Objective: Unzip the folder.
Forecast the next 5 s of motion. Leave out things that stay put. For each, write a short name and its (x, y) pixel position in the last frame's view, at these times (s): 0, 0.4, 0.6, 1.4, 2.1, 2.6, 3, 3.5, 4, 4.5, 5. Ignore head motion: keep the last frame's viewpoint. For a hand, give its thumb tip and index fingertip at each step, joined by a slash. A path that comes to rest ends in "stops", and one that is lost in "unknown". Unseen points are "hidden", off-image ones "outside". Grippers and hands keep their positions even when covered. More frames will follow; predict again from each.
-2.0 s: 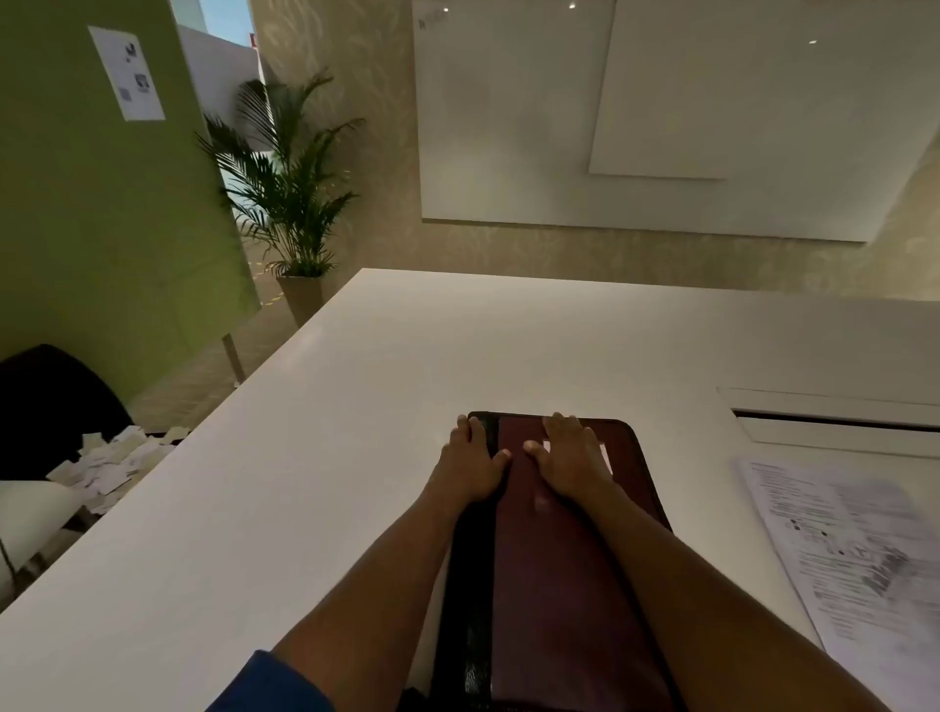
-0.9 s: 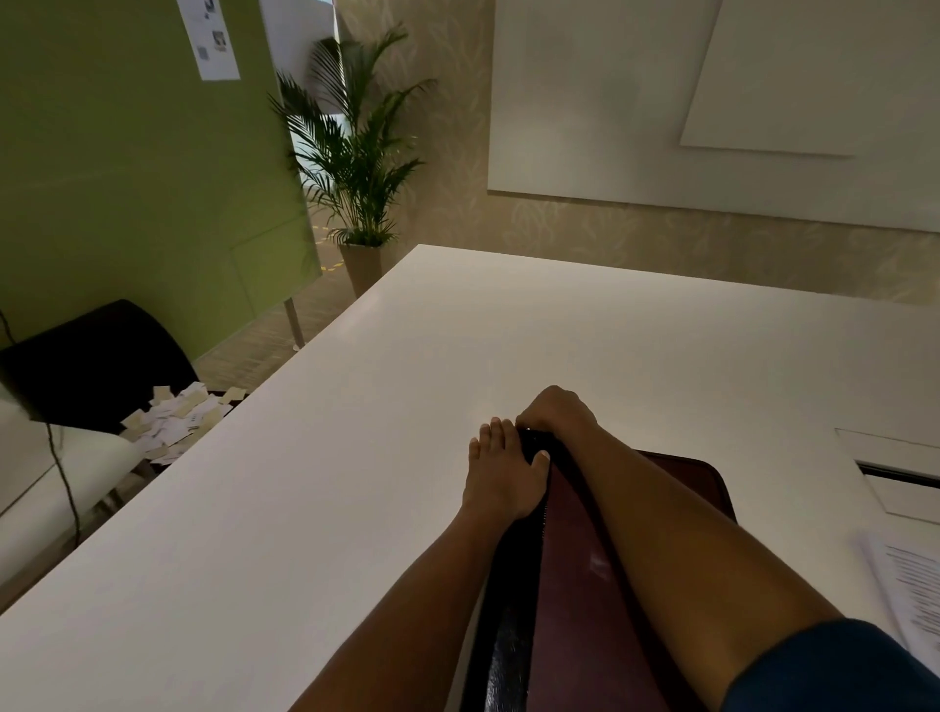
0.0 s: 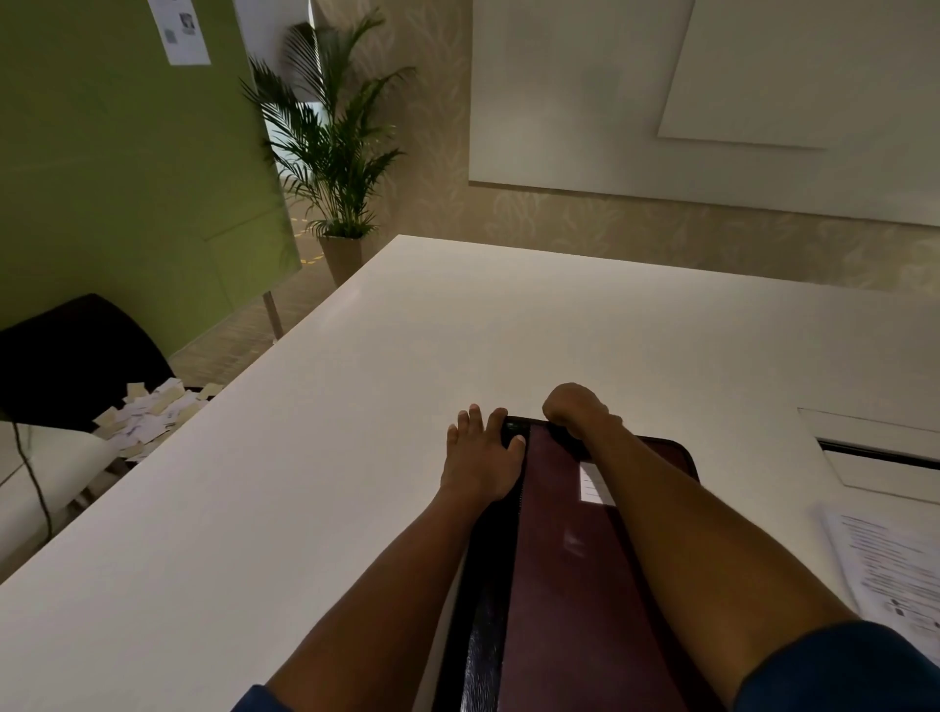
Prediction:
maroon and black zip folder: (564, 570) (563, 568) (562, 562) (562, 562) (572, 563) (592, 567) (596, 562) (595, 558) (600, 565) (598, 576) (603, 582)
left hand: (516, 437)/(501, 410) (517, 436)/(503, 412) (520, 435)/(512, 420) (520, 436)/(514, 419) (521, 436)/(508, 413) (560, 430)/(551, 415) (657, 456)/(636, 435) (644, 440)/(636, 440) (638, 438)/(622, 428) (675, 491)/(641, 444) (676, 518)/(635, 461)
right hand: (559, 417)/(558, 424) (558, 415)/(559, 420) (549, 422)/(557, 424) (546, 420)/(555, 426) (614, 421)/(614, 419) (691, 457)/(693, 456) (695, 450)/(680, 445) (701, 454)/(691, 452) (726, 492)/(715, 495) (733, 506)/(719, 506) (744, 538)/(730, 540)

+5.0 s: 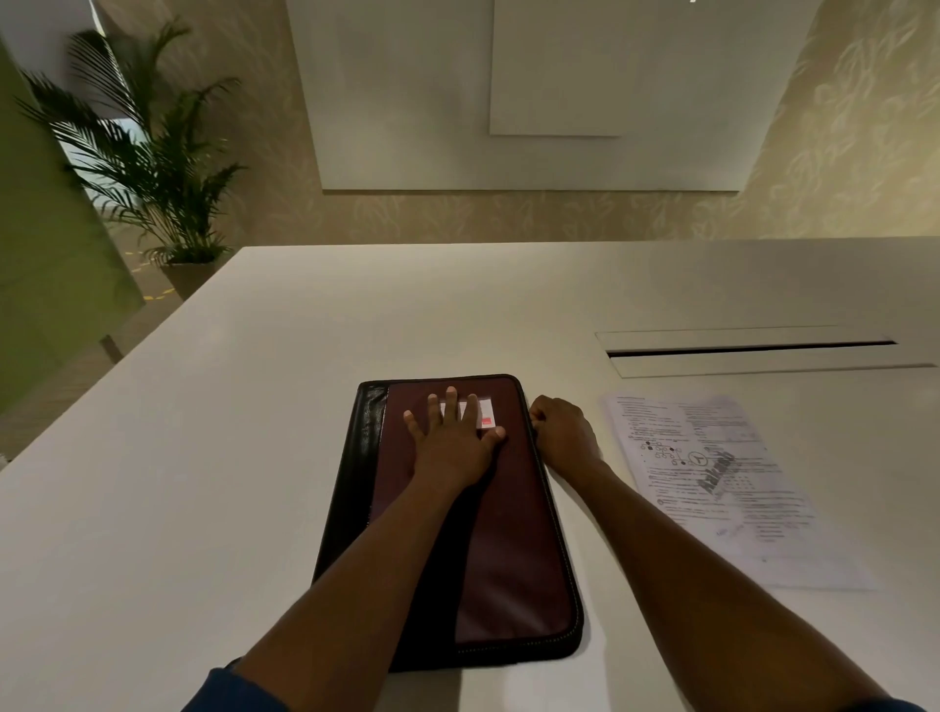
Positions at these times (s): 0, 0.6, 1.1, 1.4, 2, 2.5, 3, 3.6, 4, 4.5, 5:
maroon and black zip folder: (455, 492) (446, 492) (441, 509) (440, 522) (434, 542) (428, 545) (428, 540) (430, 545) (425, 551) (421, 556) (421, 562)
left hand: (499, 425)/(468, 393) (488, 480)/(455, 437) (470, 546)/(433, 491) (462, 577)/(426, 514) (438, 627)/(413, 631) (448, 706)/(440, 689) (460, 690)/(444, 689) (424, 682)/(429, 663) (354, 698)/(357, 676) (249, 709)/(264, 674) (275, 695)/outside
right hand: (548, 426)/(539, 431) (568, 483)/(554, 485) (593, 563)/(574, 563) (606, 622)/(591, 621) (547, 679)/(537, 689) (457, 691)/outside (469, 676)/(456, 706) (491, 676)/(474, 675) (491, 675)/(474, 671) (503, 678)/(477, 675) (493, 669)/(479, 679)

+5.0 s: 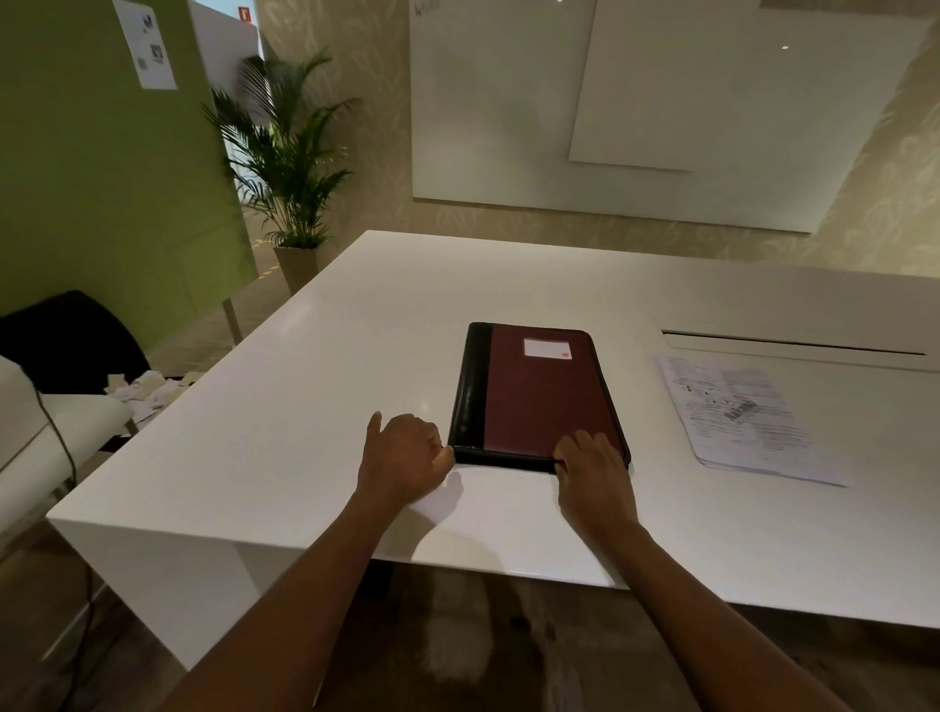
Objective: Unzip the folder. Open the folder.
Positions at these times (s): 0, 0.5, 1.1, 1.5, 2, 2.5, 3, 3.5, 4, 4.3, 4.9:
maroon and black zip folder: (535, 392) (537, 390) (537, 387) (542, 389) (549, 369) (513, 357) (450, 369) (450, 388) stops
left hand: (445, 449)/(433, 460) (501, 438)/(486, 408) (522, 411)/(496, 381) (529, 387)/(503, 372) (588, 288)/(591, 283) (528, 248)/(531, 246) (388, 262)/(392, 259) (366, 329)/(350, 310) (361, 355)/(346, 343) (358, 356)/(346, 341) (473, 354)/(467, 340)
right hand: (569, 468)/(562, 467) (585, 444)/(594, 444) (588, 414)/(605, 404) (588, 383)/(600, 370) (592, 292)/(590, 291) (538, 240)/(521, 239) (494, 316)/(501, 309) (523, 375)/(542, 366) (527, 385)/(547, 376) (528, 383)/(549, 375) (581, 375)/(605, 360)

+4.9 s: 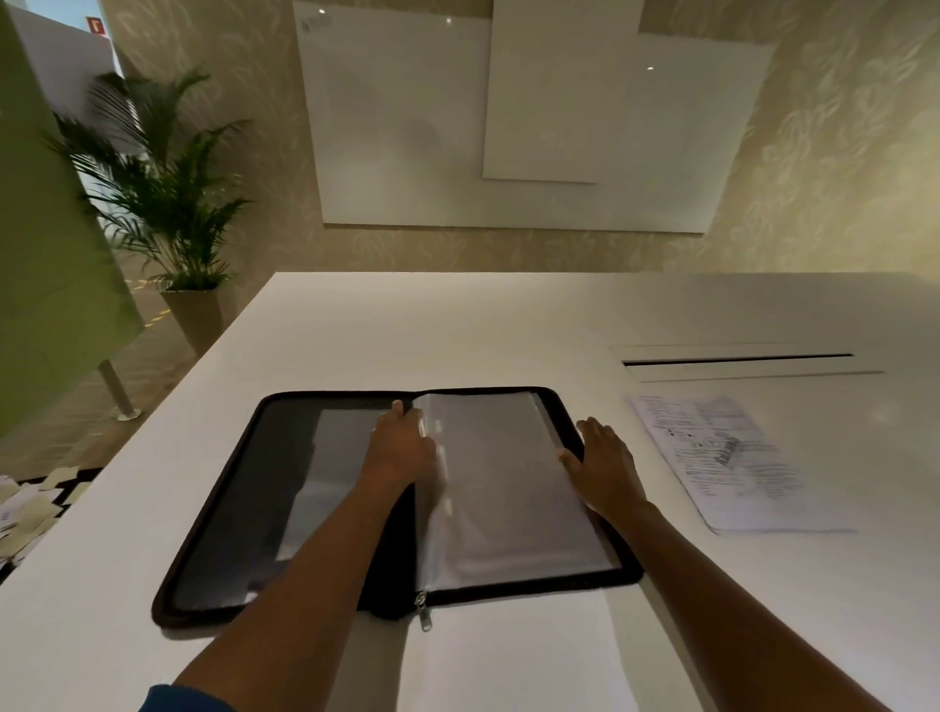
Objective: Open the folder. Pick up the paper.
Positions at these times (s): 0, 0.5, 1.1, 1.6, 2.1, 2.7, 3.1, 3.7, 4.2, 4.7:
printed paper sheets: (727, 455) (727, 455) (723, 458) (725, 459) (723, 458) (724, 459) (725, 400) (685, 377) stops
left hand: (433, 436)/(421, 416) (600, 420)/(582, 394) (685, 434)/(655, 430) (692, 423)/(672, 428) (701, 430)/(669, 432) (701, 438)/(686, 435) (703, 389)/(697, 373) (671, 383)/(658, 369) (674, 390)/(657, 377) (661, 398)/(648, 389)
right hand: (565, 446)/(585, 421) (683, 436)/(698, 412) (756, 455)/(774, 438) (757, 457)/(772, 434) (758, 458)/(772, 436) (756, 459)/(771, 437) (757, 416)/(758, 411) (712, 399)/(714, 386) (712, 411)/(709, 403) (710, 414)/(707, 408)

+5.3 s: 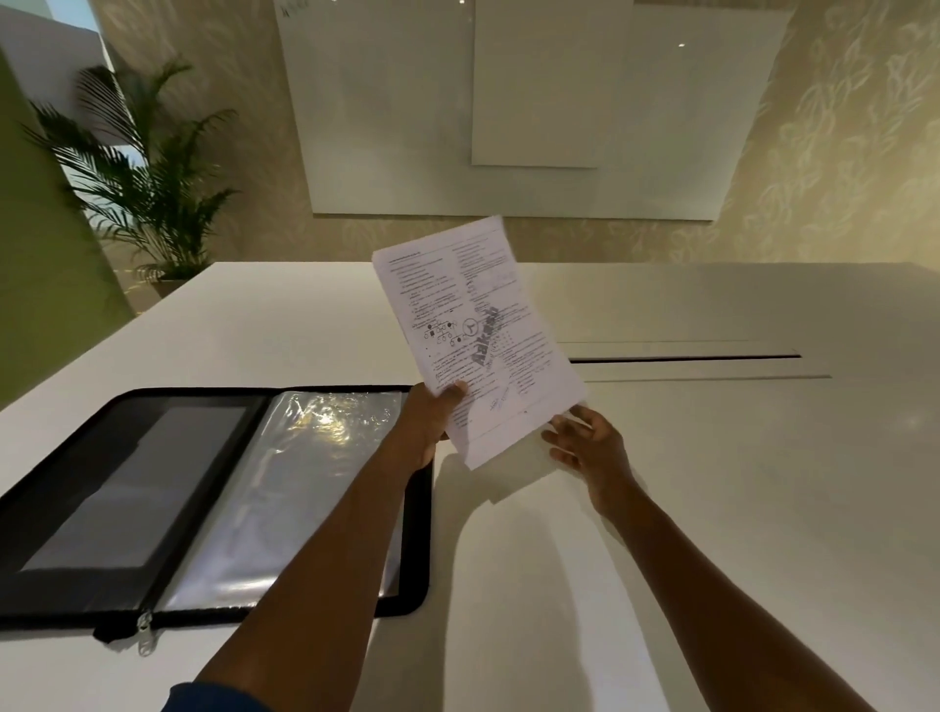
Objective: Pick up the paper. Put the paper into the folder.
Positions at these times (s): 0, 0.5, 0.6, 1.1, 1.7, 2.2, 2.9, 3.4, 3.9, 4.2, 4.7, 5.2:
maroon and black zip folder: (220, 487) (220, 487) (220, 487) (219, 492) (215, 498) (237, 450) (238, 438) (237, 439) (243, 438) stops
printed paper sheets: (479, 338) (460, 342) (458, 349) (490, 339) (492, 362) (493, 375) (489, 404) (488, 405) (488, 399) (479, 396) (463, 409) (450, 427)
left hand: (465, 387)/(464, 380) (455, 395)/(453, 382) (449, 388)/(449, 387) (442, 408)/(401, 377) (435, 414)/(418, 385) (444, 452)/(444, 415) (374, 528)/(408, 488) (367, 450)/(373, 454) (367, 435)/(336, 434) (343, 433)/(332, 441) (343, 423)/(337, 440) (343, 425)/(337, 441)
right hand: (554, 418)/(562, 408) (496, 400)/(506, 372) (492, 398)/(505, 369) (526, 378)/(533, 355) (535, 386)/(538, 367) (543, 398)/(546, 380) (539, 428)/(543, 410) (539, 426)/(541, 408) (542, 418)/(542, 399) (531, 414)/(530, 395) (516, 420)/(511, 400) (510, 428)/(498, 413)

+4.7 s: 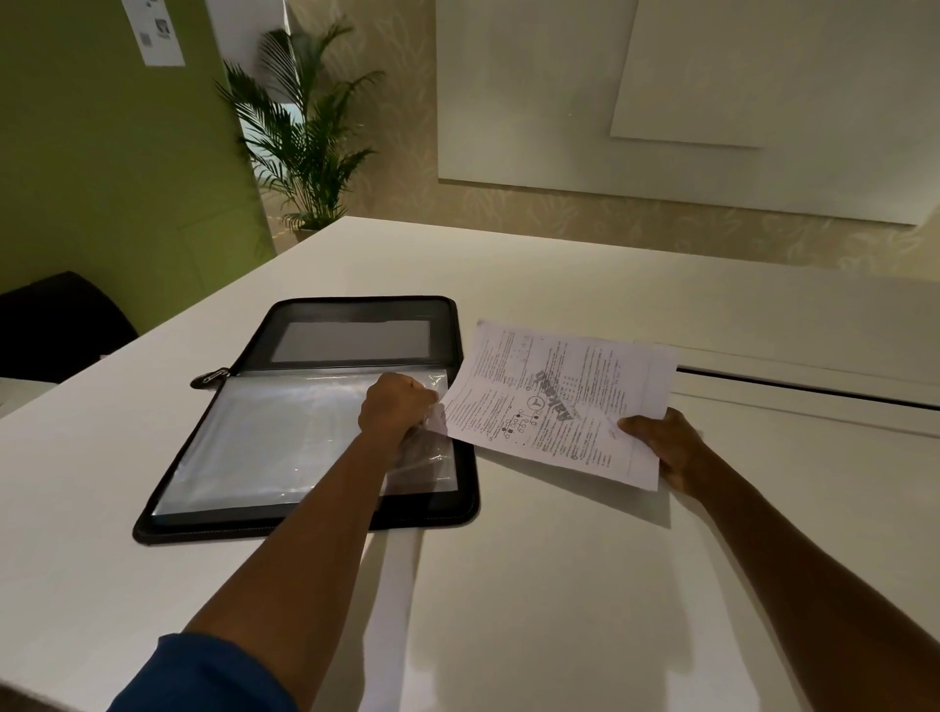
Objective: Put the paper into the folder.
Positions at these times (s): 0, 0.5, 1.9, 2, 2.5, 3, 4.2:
printed paper sheets: (555, 402) (539, 418) (532, 419) (533, 420) (529, 432) (515, 434) (509, 432)
left hand: (430, 391)/(421, 406) (430, 393)/(421, 408) (448, 392)/(449, 357) (448, 393)/(450, 365) (449, 387)/(449, 378) (453, 379)/(448, 371) (438, 369)/(429, 379)
right hand: (615, 427)/(613, 403) (607, 435)/(595, 414) (600, 433)/(589, 417) (601, 434)/(588, 418) (602, 390)/(615, 402) (495, 370)/(501, 365) (446, 367)/(447, 361)

